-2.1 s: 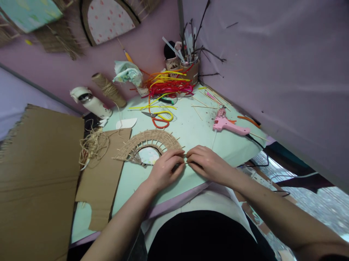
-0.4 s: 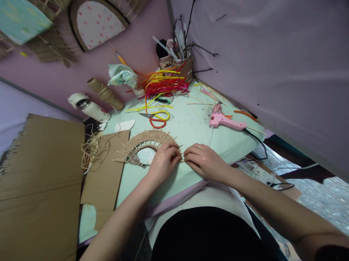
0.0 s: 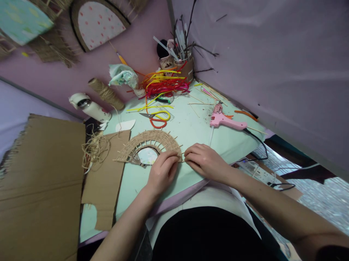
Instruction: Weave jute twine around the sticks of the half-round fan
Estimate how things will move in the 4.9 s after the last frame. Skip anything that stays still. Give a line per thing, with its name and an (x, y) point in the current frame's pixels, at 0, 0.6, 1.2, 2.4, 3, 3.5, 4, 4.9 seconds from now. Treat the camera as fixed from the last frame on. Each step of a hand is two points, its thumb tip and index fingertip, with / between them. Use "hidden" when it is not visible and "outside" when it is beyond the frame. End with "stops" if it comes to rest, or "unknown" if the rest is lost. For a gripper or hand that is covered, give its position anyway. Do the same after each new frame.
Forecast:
half-round woven jute fan: (150, 147) (150, 147) (146, 146) (76, 141) (74, 142) (71, 144) stops
left hand: (176, 163)/(182, 160) (178, 166)/(184, 159) (174, 161)/(177, 157) (50, 117)/(52, 116) (53, 116)/(56, 114) (49, 117)/(54, 117) (45, 118)/(30, 108) (47, 117)/(53, 115)
right hand: (187, 161)/(185, 162) (187, 161)/(185, 162) (184, 159)/(181, 158) (57, 112)/(62, 116) (54, 111)/(57, 114) (49, 113)/(56, 119) (54, 109)/(58, 113) (53, 113)/(57, 116)

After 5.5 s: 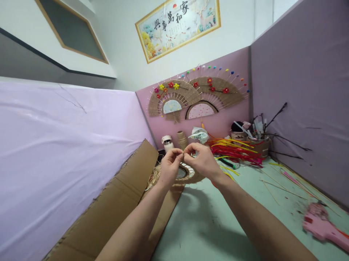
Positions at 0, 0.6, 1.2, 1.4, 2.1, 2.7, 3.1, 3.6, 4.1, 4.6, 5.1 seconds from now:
left hand: (183, 155)/(182, 153) (183, 156)/(178, 149) (182, 156)/(177, 149) (182, 156)/(176, 149) (184, 158)/(179, 150) stops
right hand: (185, 154)/(185, 156) (185, 156)/(186, 152) (187, 154)/(188, 155) (187, 154)/(189, 156) (186, 155)/(184, 156) (186, 156)/(185, 153) (186, 156)/(185, 157) (186, 157)/(184, 154) (185, 158)/(183, 156) (186, 156)/(183, 147) (185, 157)/(184, 144)

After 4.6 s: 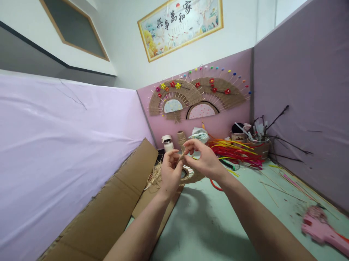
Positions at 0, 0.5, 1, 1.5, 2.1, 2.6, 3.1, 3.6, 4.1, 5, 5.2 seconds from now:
half-round woven jute fan: (186, 173) (186, 173) (186, 173) (186, 172) (208, 197) (207, 198) (188, 167) (206, 173) (219, 220) (233, 227) (233, 227)
left hand: (185, 158)/(179, 152) (184, 159)/(179, 152) (184, 159)/(178, 153) (182, 176)/(183, 164) (200, 204)/(205, 202) (201, 206)/(201, 203) (178, 179)/(176, 178) (190, 185)/(192, 183) (207, 229)/(205, 225) (206, 229)/(206, 224) (207, 229)/(209, 224)
right hand: (187, 156)/(184, 146) (187, 157)/(186, 144) (187, 158)/(187, 146) (193, 159)/(190, 146) (243, 171)/(248, 173) (238, 177)/(236, 178) (244, 172)/(242, 175) (229, 189)/(226, 181) (260, 198)/(264, 194) (232, 229)/(216, 215) (225, 247)/(208, 222)

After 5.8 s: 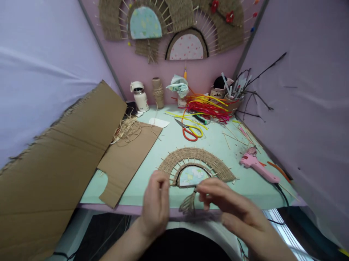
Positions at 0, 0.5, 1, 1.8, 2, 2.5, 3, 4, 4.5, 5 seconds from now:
half-round woven jute fan: (194, 166) (194, 166) (194, 166) (187, 167) (187, 166) (187, 166) (191, 160) (172, 151) (165, 147) (180, 163)
left hand: (167, 185)/(172, 187) (243, 243)/(244, 236) (232, 252)/(218, 249) (197, 223)/(197, 233) (174, 199)/(177, 211) (177, 198)/(179, 194) (176, 196)/(176, 193) (167, 168)/(169, 163) (163, 165)/(163, 160) (177, 175)/(178, 173)
right hand: (220, 218)/(202, 192) (266, 213)/(250, 201) (184, 193)/(183, 163) (184, 195)/(185, 160) (200, 167)/(202, 147) (201, 143)/(200, 140) (204, 144)/(206, 147) (200, 131)/(199, 135) (212, 139)/(209, 137) (238, 139)/(233, 138)

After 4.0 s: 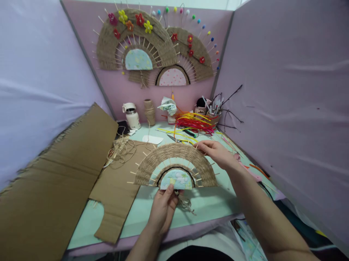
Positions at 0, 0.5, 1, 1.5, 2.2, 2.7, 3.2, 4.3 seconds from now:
half-round woven jute fan: (175, 165) (167, 163) (183, 176) (179, 171) stops
left hand: (172, 183)/(173, 178) (167, 181)/(166, 176) (182, 189)/(182, 187) (174, 201)/(178, 194) (178, 203)/(179, 204) (182, 185)/(183, 174) (187, 187)/(185, 173) (180, 192)/(187, 191)
right hand: (197, 144)/(196, 148) (208, 150)/(204, 149) (228, 148)/(223, 148) (222, 154)/(218, 154) (194, 186)/(193, 186) (203, 153)/(208, 156) (203, 120)/(206, 124) unknown

